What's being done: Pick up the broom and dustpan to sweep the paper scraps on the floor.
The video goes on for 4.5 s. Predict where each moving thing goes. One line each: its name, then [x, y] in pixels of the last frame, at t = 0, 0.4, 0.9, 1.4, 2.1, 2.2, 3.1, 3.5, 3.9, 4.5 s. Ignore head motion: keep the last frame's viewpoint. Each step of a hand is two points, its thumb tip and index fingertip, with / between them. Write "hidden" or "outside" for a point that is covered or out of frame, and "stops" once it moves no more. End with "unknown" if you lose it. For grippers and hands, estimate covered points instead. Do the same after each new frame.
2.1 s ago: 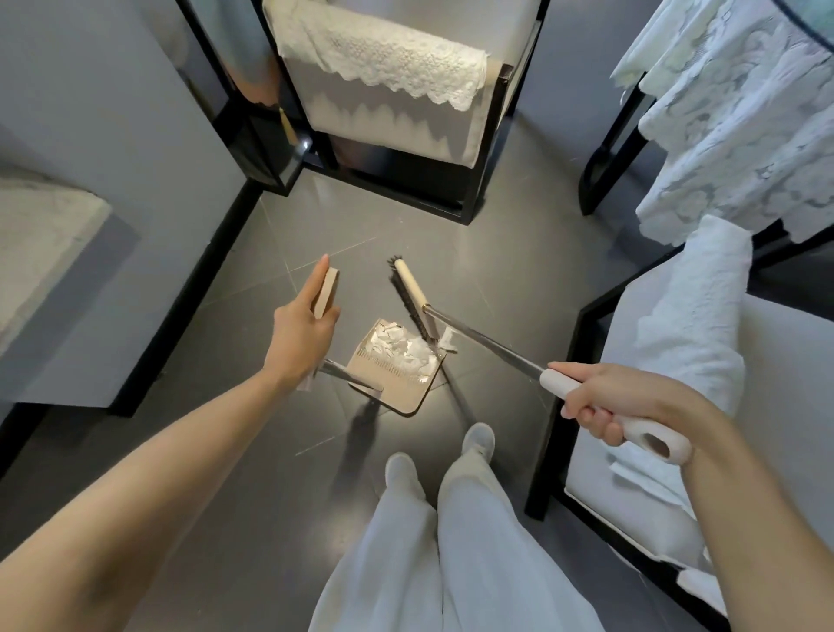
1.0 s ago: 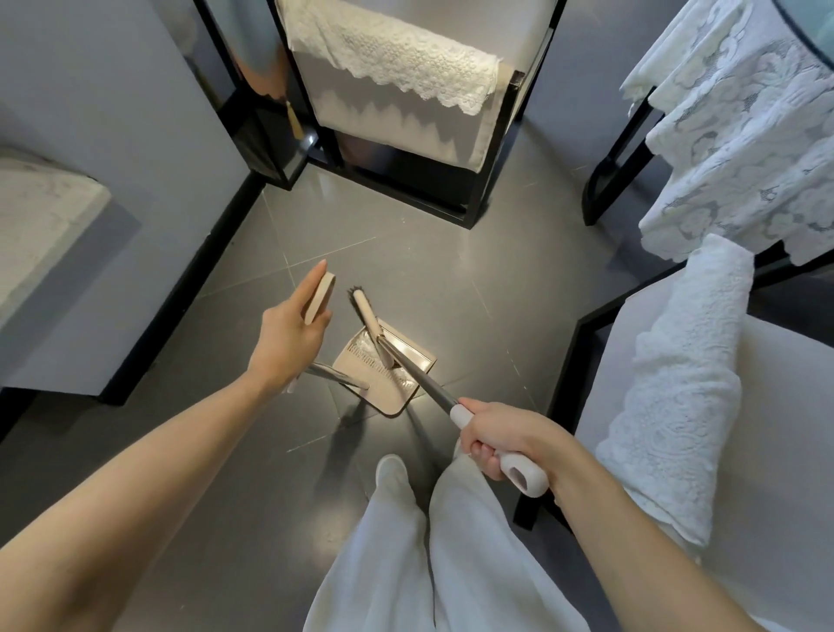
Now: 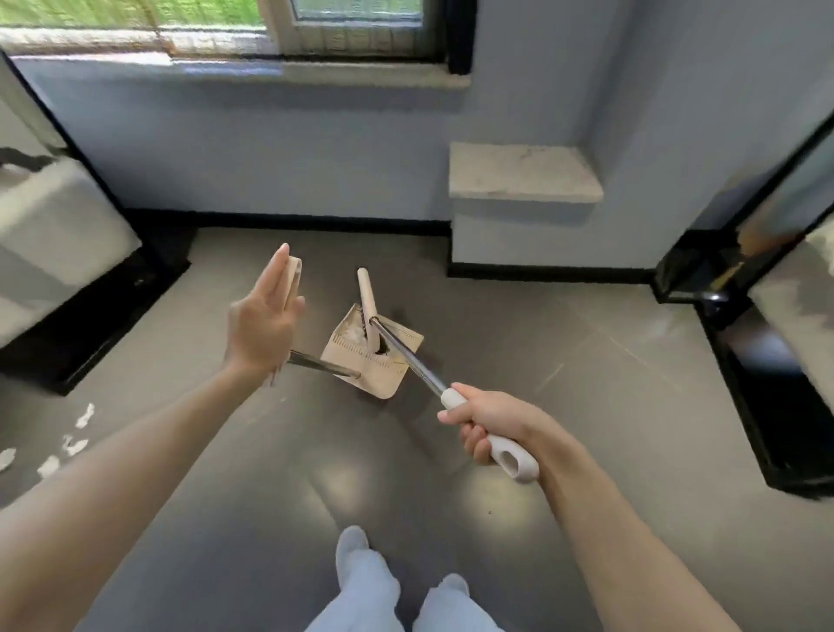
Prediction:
broom with metal shaft and white grip: [410, 358] outside outside outside outside outside outside outside outside outside
long-handled beige dustpan: [367, 357] outside outside outside outside outside outside outside outside outside
left hand: [299, 297]/[283, 246] outside outside outside outside outside outside outside outside outside
right hand: [444, 414]/[446, 379] [44, 478]/[13, 464] outside outside outside outside outside outside outside outside

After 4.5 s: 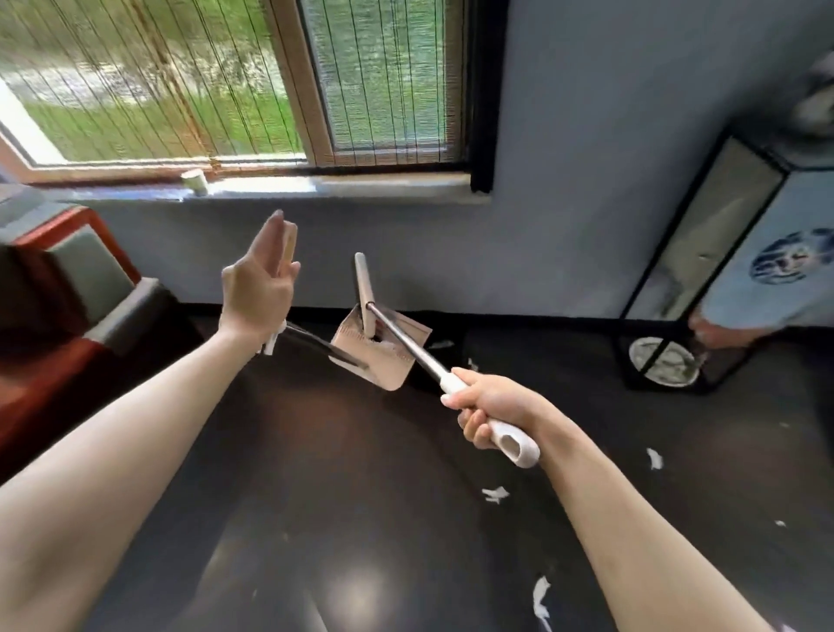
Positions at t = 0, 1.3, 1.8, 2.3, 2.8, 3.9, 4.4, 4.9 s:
broom with metal shaft and white grip: [409, 343] [465, 326] [436, 334] [436, 325] [447, 351] [457, 352] [525, 445] outside
long-handled beige dustpan: [375, 351] [391, 294] [383, 279] [380, 268] [380, 281] [360, 286] [445, 452] [717, 553]
pile of white paper scraps: hidden [406, 307] [394, 300] [381, 291] [385, 308] [383, 336] hidden hidden
left hand: [295, 266]/[274, 214] [406, 353]/[411, 311] [389, 337]/[404, 290] [380, 373]/[412, 340] [379, 356]/[403, 325] [402, 218]/[410, 172] [478, 295]/[485, 247] [813, 414]/outside
right hand: [446, 404]/[442, 371] [465, 391]/[489, 363] [434, 406]/[455, 377] [435, 397]/[458, 369] [438, 413]/[461, 389] [451, 420]/[474, 395] [526, 520]/[543, 496] [807, 608]/[824, 596]

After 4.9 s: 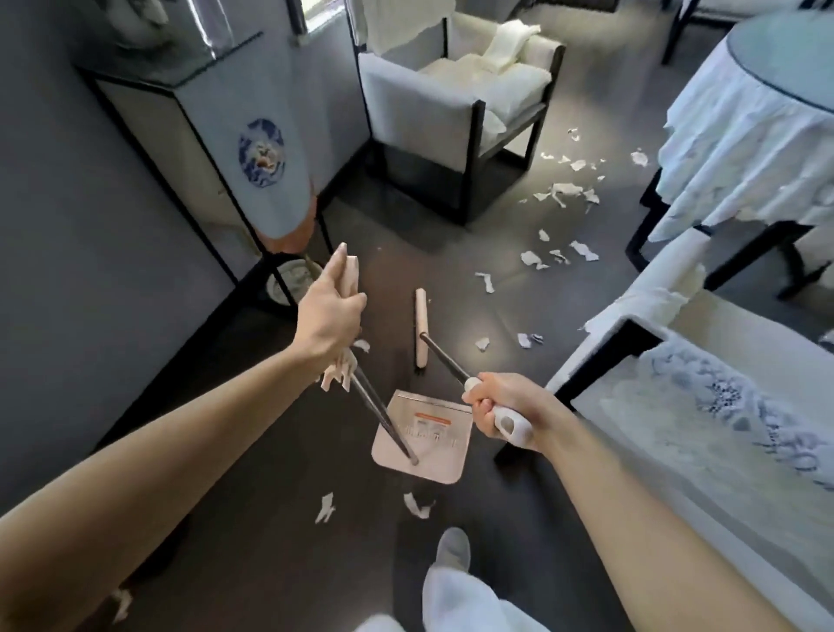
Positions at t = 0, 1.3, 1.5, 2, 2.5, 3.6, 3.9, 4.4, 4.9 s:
broom with metal shaft and white grip: [447, 361] [620, 12] outside outside outside outside outside outside outside
long-handled beige dustpan: [420, 438] [586, 38] [613, 9] outside outside outside outside outside outside
left hand: [356, 294]/[339, 238] outside outside outside outside outside outside outside outside
right hand: [468, 403]/[464, 389] [618, 33]/[622, 24] outside outside outside outside outside outside outside

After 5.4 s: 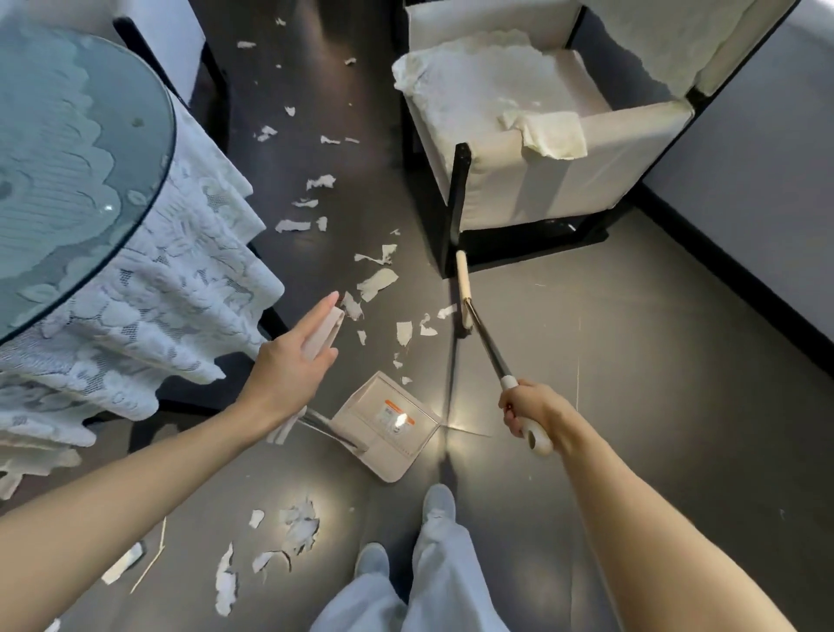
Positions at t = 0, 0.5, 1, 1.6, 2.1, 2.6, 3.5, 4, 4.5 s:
broom with metal shaft and white grip: [489, 344] [432, 363] [313, 512] [320, 539] [331, 426] [374, 220] [349, 296] [250, 528] outside
long-handled beige dustpan: [382, 427] [339, 422] [162, 597] [155, 569] [188, 505] [305, 300] [265, 332] outside outside
left hand: [333, 342]/[337, 286] [277, 357]/[277, 300] [96, 503]/[92, 443] [76, 484]/[69, 424] [120, 417]/[110, 358] [235, 261]/[223, 210] [195, 288]/[180, 231] outside outside
right hand: [509, 407]/[501, 401] [464, 422]/[455, 424] [354, 615]/[349, 587] outside/[328, 615] [339, 511]/[352, 494] [389, 259]/[393, 253] [379, 329]/[384, 322] [290, 592]/[304, 591] outside

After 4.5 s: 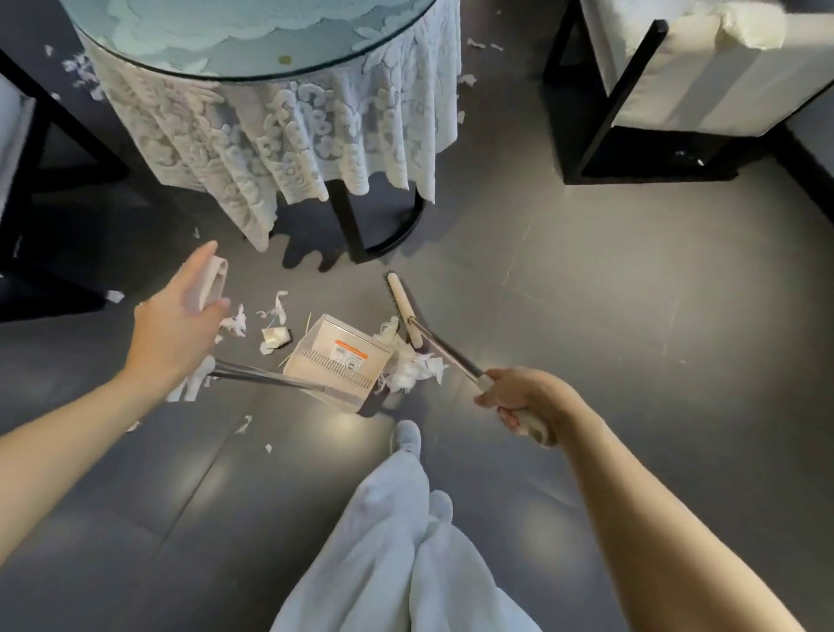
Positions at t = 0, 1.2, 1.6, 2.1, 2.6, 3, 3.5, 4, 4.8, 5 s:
broom with metal shaft and white grip: [448, 353] [323, 408] [321, 380] [266, 464] [309, 437] [362, 419] [228, 525] outside outside outside
long-handled beige dustpan: [335, 365] [143, 455] [183, 428] [194, 432] [195, 444] [226, 439] [190, 472] outside outside outside
left hand: [227, 298]/[215, 239] [100, 401]/[106, 354] [137, 371]/[142, 325] [161, 343]/[167, 298] [170, 363]/[182, 321] [196, 357]/[206, 320] [169, 382]/[183, 341] outside outside outside
right hand: [482, 401]/[481, 394] [320, 479]/[330, 461] [340, 453]/[347, 420] [313, 564]/[310, 497] [339, 559]/[349, 484] [374, 507]/[379, 459] outside/[261, 568] outside outside outside

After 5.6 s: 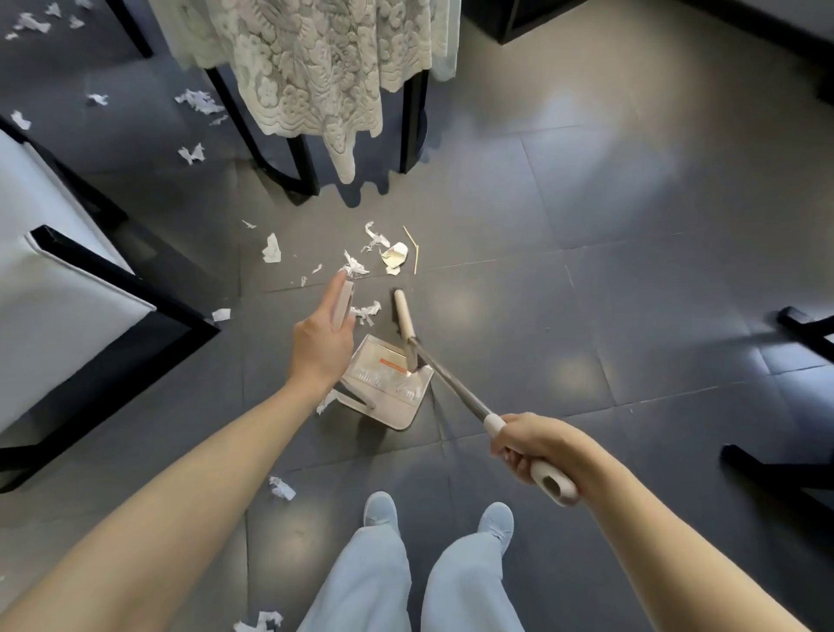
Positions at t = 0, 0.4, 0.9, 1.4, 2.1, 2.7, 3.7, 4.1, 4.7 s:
broom with metal shaft and white grip: [451, 381] [437, 314] [440, 213] [427, 230] [387, 235] [320, 243] [217, 342] [222, 235] [237, 166]
long-handled beige dustpan: [380, 383] [360, 373] [344, 295] [340, 281] [327, 291] [249, 323] [123, 367] [133, 304] [189, 224]
left hand: [348, 314]/[342, 267] [299, 317]/[287, 269] [273, 265]/[258, 223] [274, 244]/[257, 205] [248, 246]/[224, 206] [116, 315]/[80, 278] [10, 349]/outside [29, 277]/outside [79, 259]/[33, 219]
right hand: [499, 450]/[493, 447] [491, 385]/[475, 378] [478, 251]/[473, 254] [486, 259]/[480, 267] [465, 268]/[453, 264] [383, 259]/[380, 267] [291, 404]/[295, 395] [280, 285]/[288, 278] [286, 172]/[295, 185]

